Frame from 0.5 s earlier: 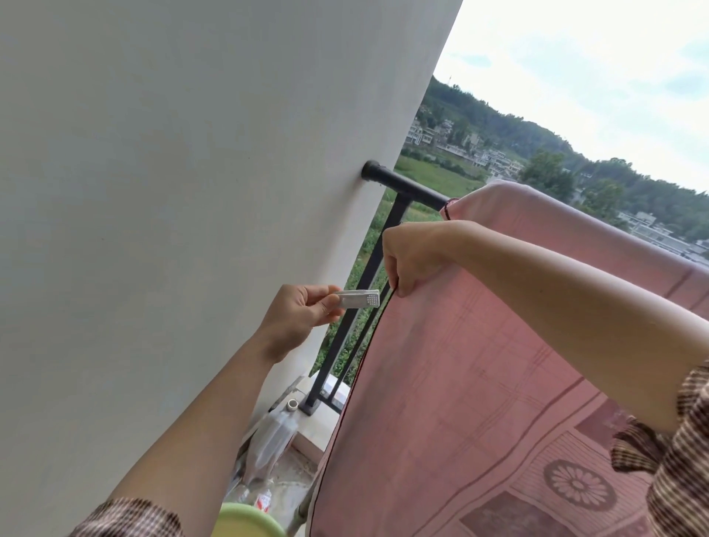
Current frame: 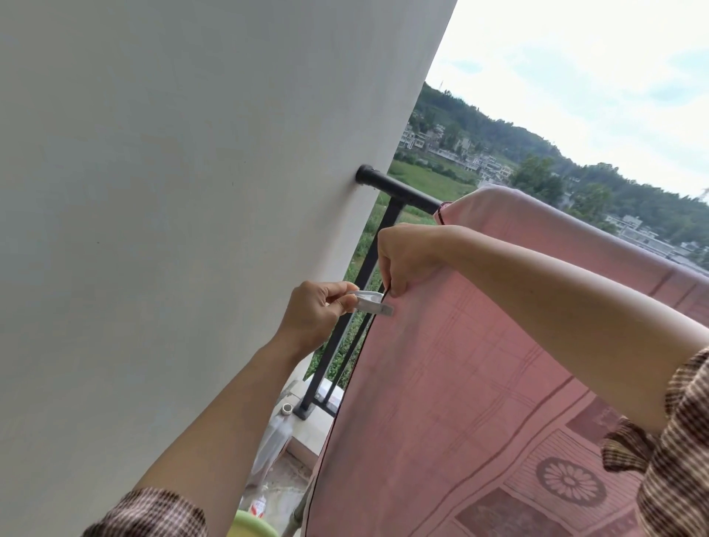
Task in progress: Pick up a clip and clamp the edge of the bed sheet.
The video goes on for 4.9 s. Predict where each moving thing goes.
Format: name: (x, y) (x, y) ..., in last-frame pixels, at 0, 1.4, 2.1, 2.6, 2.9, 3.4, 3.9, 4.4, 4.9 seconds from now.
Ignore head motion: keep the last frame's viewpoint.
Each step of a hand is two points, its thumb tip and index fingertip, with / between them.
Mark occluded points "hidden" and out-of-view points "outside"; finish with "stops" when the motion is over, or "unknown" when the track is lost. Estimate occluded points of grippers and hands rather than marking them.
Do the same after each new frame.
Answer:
left hand: (355, 297)/(361, 289) outside/(679, 522) outside unknown
right hand: (393, 294)/(385, 288) outside outside unknown

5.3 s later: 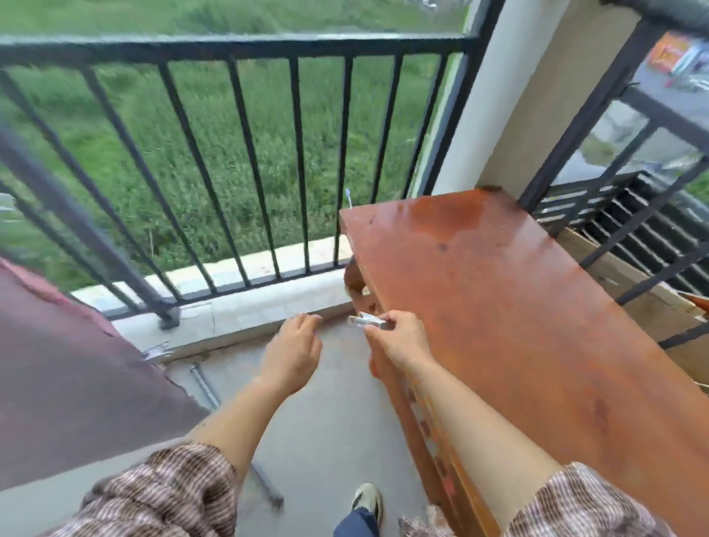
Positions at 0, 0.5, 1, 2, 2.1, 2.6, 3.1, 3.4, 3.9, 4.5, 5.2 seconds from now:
gray plastic clip: (368, 321) outside outside hidden hidden hidden hidden hidden hidden hidden hidden
left hand: (314, 333)/(319, 315) outside outside unknown
right hand: (364, 327)/(373, 334) outside outside unknown

